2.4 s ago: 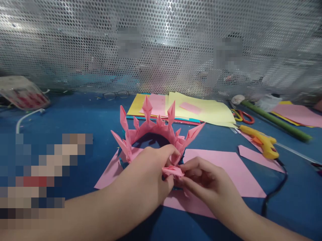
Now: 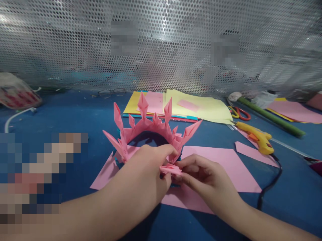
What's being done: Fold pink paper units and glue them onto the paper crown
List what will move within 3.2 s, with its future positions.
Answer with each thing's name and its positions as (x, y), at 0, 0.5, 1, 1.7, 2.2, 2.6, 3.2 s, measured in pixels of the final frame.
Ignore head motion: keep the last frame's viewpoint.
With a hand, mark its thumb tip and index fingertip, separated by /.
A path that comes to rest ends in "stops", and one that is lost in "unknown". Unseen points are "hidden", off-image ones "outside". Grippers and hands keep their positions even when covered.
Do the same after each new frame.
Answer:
left hand: (168, 171)/(178, 170) (167, 172)/(177, 170) (167, 173)/(178, 170) (166, 167)/(175, 163) (169, 168)/(176, 163) (168, 171)/(174, 167) (168, 174)/(172, 173)
right hand: (173, 177)/(176, 171) (174, 178)/(177, 171) (174, 176)/(176, 170) (174, 173)/(176, 166) (174, 179)/(177, 164) (172, 179)/(179, 169) (172, 178)/(176, 172)

